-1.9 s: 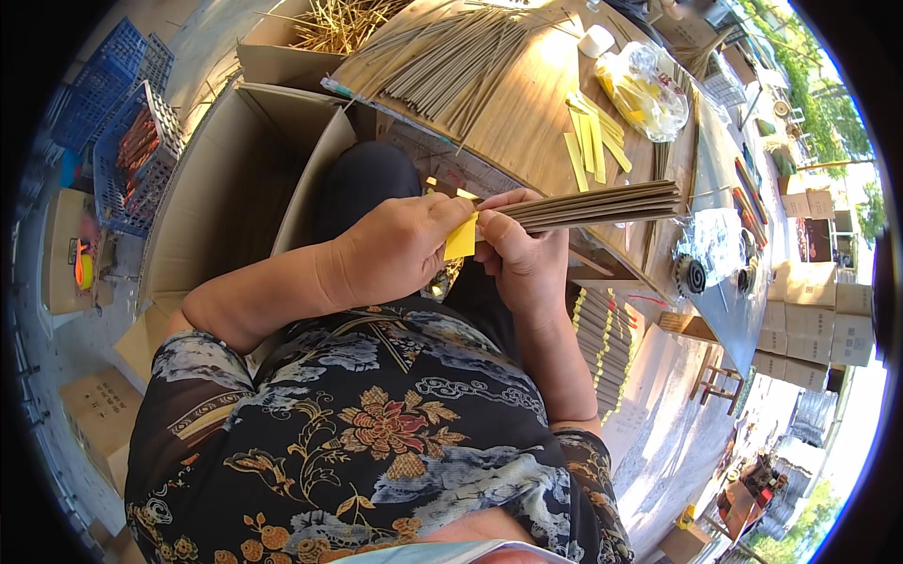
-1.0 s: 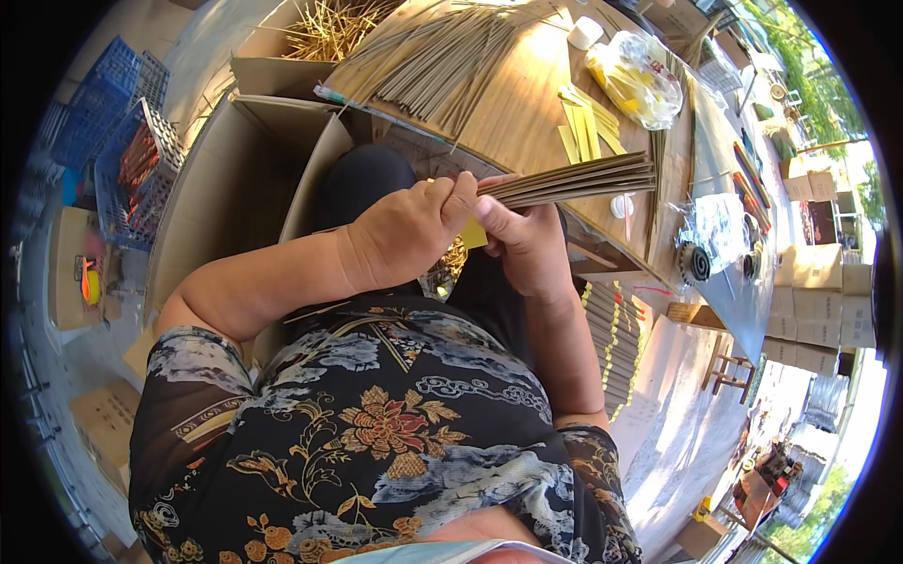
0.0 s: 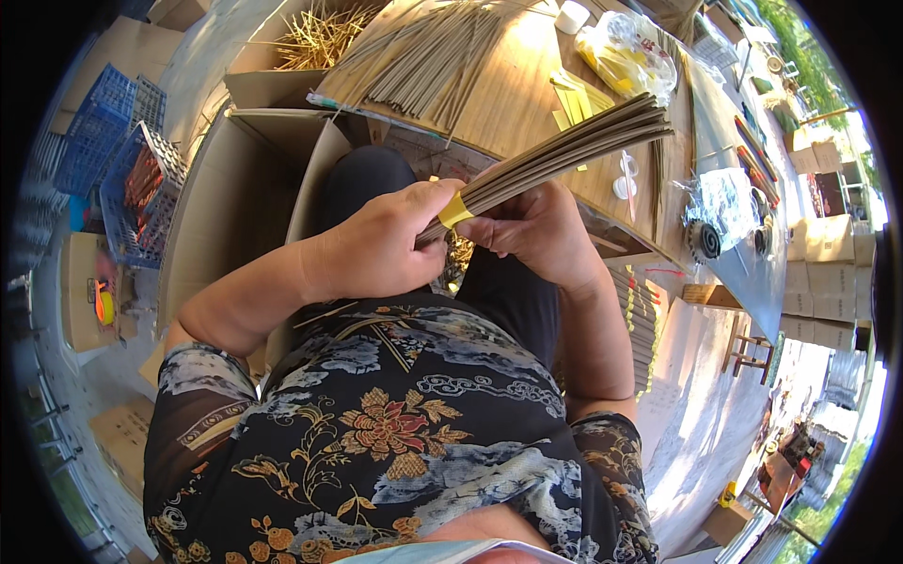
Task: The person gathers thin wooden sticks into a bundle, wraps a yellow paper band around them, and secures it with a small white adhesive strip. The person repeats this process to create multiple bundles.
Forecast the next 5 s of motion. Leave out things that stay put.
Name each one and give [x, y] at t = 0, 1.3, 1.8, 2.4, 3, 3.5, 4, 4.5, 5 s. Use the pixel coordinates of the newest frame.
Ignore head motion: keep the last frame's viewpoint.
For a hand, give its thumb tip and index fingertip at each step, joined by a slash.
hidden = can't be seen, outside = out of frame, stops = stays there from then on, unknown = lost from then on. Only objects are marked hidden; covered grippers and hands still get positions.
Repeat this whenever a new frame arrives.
bundle of thin brown sticks: [494, 186] [554, 147] [511, 109] [478, 84] [432, 84] [421, 78] stops
yellow paper band: [453, 211] [487, 197] [491, 156] [471, 130] [425, 135] [419, 128] stops
white glue spatula: [628, 185] [628, 185] [621, 178] [538, 168] [456, 188] [461, 169] [463, 171] [475, 173] [473, 168]
left hand: [453, 238]/[469, 185] [490, 190]/[490, 200] [483, 146]/[494, 152] [444, 111]/[482, 126] [390, 110]/[457, 144] [388, 104]/[456, 137] [378, 105]/[443, 137] [378, 103]/[443, 135] [379, 104]/[451, 129]
right hand: [465, 225]/[461, 204] [576, 100]/[541, 100] [622, 198]/[626, 216] [580, 213]/[562, 211] [517, 224]/[497, 225] [504, 230]/[508, 198] [512, 226]/[516, 196] [522, 229]/[527, 196] [523, 225]/[531, 192]

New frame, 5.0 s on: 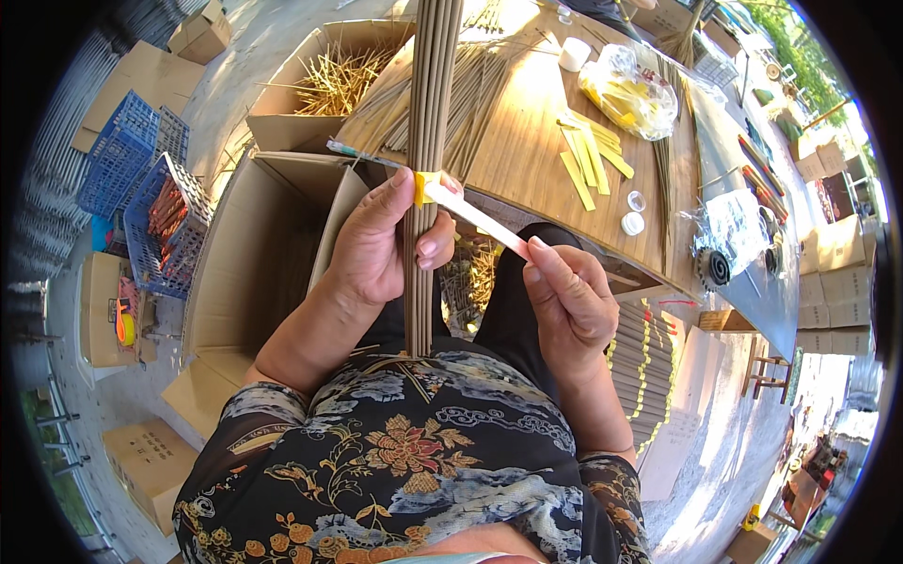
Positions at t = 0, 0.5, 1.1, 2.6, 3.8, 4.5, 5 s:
bundle of thin brown sticks: [426, 141] [425, 142] [427, 141] [500, 181] [483, 185] [487, 179] [446, 132]
yellow paper band: [426, 186] [426, 185] [428, 183] [494, 226] [468, 236] [470, 231] [451, 168]
white glue spatula: [481, 221] [482, 225] [488, 225] [639, 228] stops
left hand: [395, 163]/[461, 185] [396, 163]/[455, 191] [398, 162]/[456, 186] [472, 209]/[505, 222] [443, 217]/[488, 227] [442, 203]/[508, 217] [436, 160]/[471, 155]
right hand: [529, 272]/[534, 242] [531, 275]/[536, 246] [538, 274]/[544, 244] [477, 252]/[472, 190] [480, 235]/[456, 208] [475, 250]/[461, 209] [487, 217]/[475, 142]

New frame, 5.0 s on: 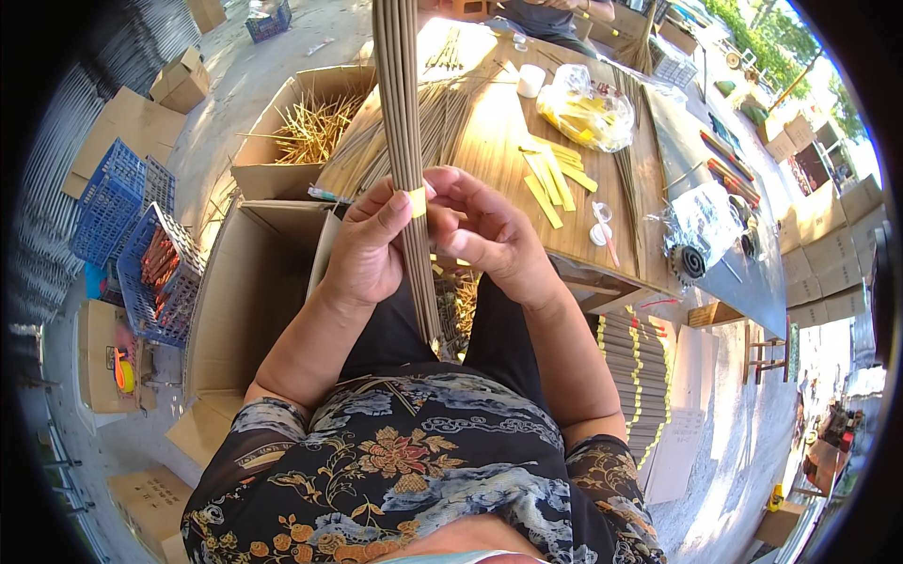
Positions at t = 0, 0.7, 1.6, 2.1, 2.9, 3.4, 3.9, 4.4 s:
bundle of thin brown sticks: [408, 172] [374, 200] [384, 236] [402, 217] [397, 240] [403, 229] [402, 233] [410, 240]
yellow paper band: [415, 203] [405, 240] [416, 280] [422, 255] hidden hidden hidden hidden
left hand: [401, 198]/[431, 190] [340, 131]/[355, 117] [335, 121]/[366, 126] [372, 113]/[365, 118] [365, 150]/[370, 153] [326, 112]/[330, 118] [326, 109]/[337, 110] [366, 123]/[389, 118]
right hand: [449, 242]/[435, 178] [433, 269]/[428, 229] [382, 295]/[409, 300] [402, 246]/[427, 247] [393, 278]/[418, 282] [418, 254]/[440, 251] [407, 254]/[435, 259] [385, 256]/[402, 261]

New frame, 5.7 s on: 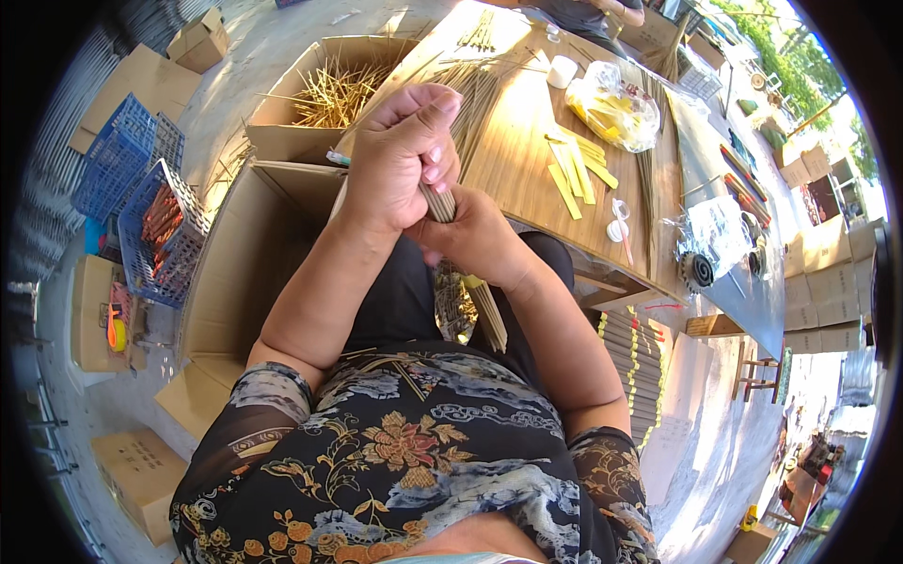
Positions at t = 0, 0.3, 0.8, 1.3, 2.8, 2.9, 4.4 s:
bundle of thin brown sticks: [443, 211] [440, 214] [439, 208] [446, 203] [461, 185] [460, 180] [429, 166]
yellow paper band: [473, 281] hidden hidden hidden [451, 227] [448, 223] hidden
left hand: [436, 95]/[449, 95] [437, 94]/[445, 90] [411, 91]/[448, 74] [325, 92]/[414, 51] [459, 192]/[473, 212] [454, 186]/[469, 209] [443, 161]/[451, 176]
right hand: [410, 230]/[424, 225] [412, 218]/[419, 211] [420, 210]/[429, 204] [428, 203]/[436, 196] [511, 109]/[517, 98] [526, 109]/[537, 93] [480, 112]/[459, 88]

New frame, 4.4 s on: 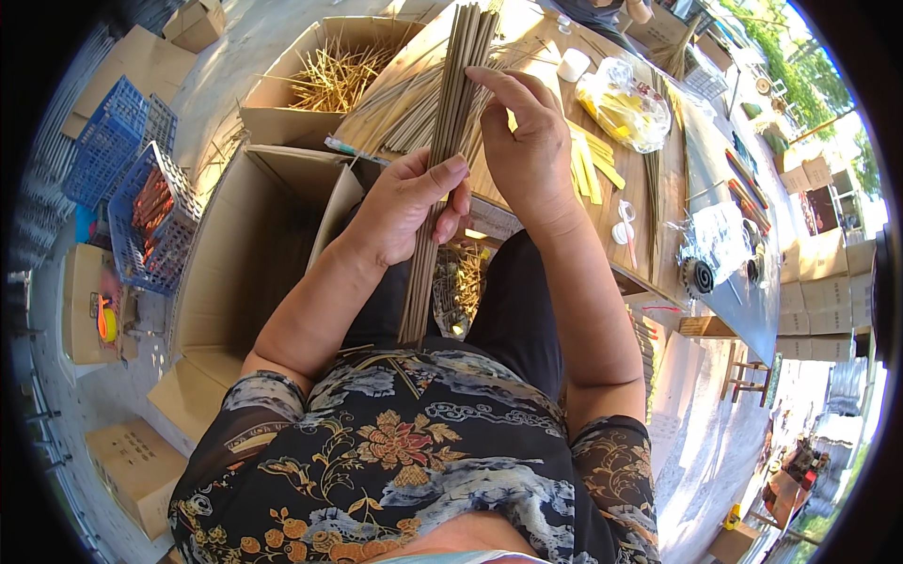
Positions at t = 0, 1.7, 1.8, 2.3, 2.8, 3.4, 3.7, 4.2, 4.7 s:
bundle of thin brown sticks: [442, 162] [348, 99] [347, 98] [357, 97] [358, 99] [362, 96] [367, 98] stops
yellow paper band: hidden [335, 85] [337, 84] [352, 86] [353, 87] [358, 86] [362, 87] [364, 86] [372, 90]
single thin brown stick: hidden hidden hidden [493, 147] [493, 147] [491, 144] [510, 96] [437, 147] [435, 155]
left hand: [457, 158]/[464, 174] [320, 69]/[335, 73] [322, 68]/[336, 72] [336, 71]/[354, 70] [340, 71]/[355, 73] [344, 69]/[360, 73] [348, 70]/[367, 71] [351, 68]/[367, 72] [362, 70]/[377, 73]
right hand: [500, 107]/[479, 79] [500, 125]/[506, 149] [439, 61]/[442, 70] [498, 134]/[510, 149] [496, 129]/[499, 143] [496, 131]/[506, 144] [513, 118]/[516, 120] [480, 199]/[480, 193] [474, 201]/[473, 197]

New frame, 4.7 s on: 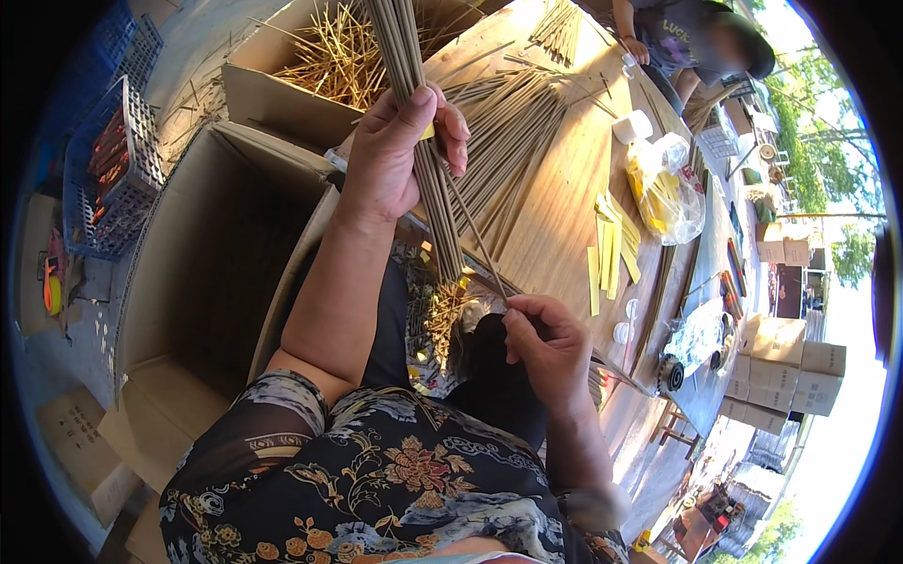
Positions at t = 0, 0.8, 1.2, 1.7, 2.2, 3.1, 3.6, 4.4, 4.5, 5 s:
bundle of thin brown sticks: [423, 137] [432, 139] [432, 141] [431, 148] [403, 129] [434, 133] [439, 157] [467, 150] [490, 160] [498, 292]
yellow paper band: [426, 131] [439, 142] [433, 133] [432, 130] [400, 113] [445, 143] [441, 136] [478, 248] [483, 264] [506, 345]
single thin brown stick: [476, 234] [477, 239] [460, 244] [468, 287] [458, 253] hidden hidden hidden hidden hidden
left hand: [420, 93]/[441, 104] [440, 103]/[462, 113] [426, 94]/[448, 108] [427, 91]/[448, 105] [387, 78]/[413, 90] [443, 100]/[455, 118] [435, 96]/[456, 111] [483, 125]/[487, 146] [513, 157]/[519, 172] [549, 130]/[528, 169]
right hand: [511, 316]/[509, 305] [506, 323]/[506, 314] [479, 299]/[485, 290] [474, 283]/[487, 268] [483, 351]/[480, 338] [480, 310]/[492, 261] [477, 321]/[461, 287] [484, 296]/[531, 226] [462, 288]/[504, 219] [481, 373]/[501, 328]

